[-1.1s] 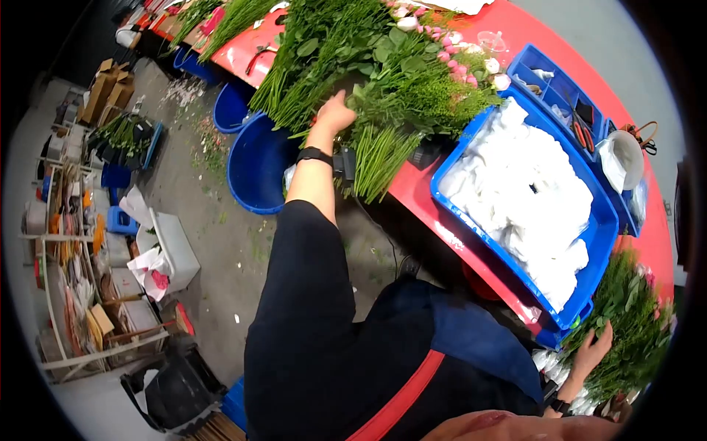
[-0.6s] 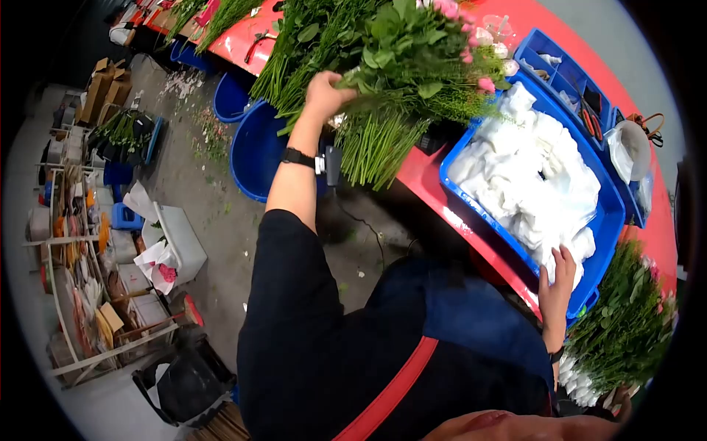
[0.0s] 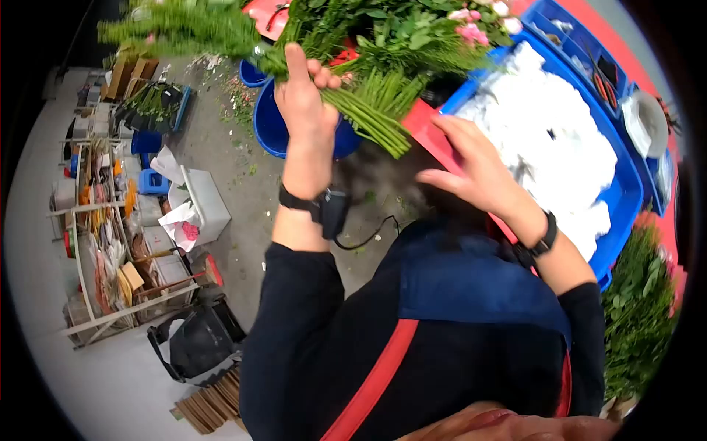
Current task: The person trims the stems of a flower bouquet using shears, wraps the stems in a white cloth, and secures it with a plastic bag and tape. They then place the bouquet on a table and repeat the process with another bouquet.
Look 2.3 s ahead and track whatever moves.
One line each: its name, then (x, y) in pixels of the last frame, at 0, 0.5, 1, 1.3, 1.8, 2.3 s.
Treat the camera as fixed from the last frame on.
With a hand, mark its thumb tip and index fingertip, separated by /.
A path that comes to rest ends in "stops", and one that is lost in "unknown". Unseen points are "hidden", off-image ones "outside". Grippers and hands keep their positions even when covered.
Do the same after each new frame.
bouquet of roses with green stems: (249, 50) (424, 202) (526, 216) (543, 210) (529, 193) (454, 164)
left hand: (285, 47)/(305, 60) (476, 240)/(483, 215) (529, 240)/(526, 223) (539, 225)/(541, 217) (520, 205)/(514, 194) (478, 189)/(457, 180)
right hand: (426, 172)/(439, 122) (491, 241)/(492, 232) (569, 236)/(568, 237) (542, 226)/(538, 230) (529, 217)/(533, 223) (597, 74)/(607, 77)

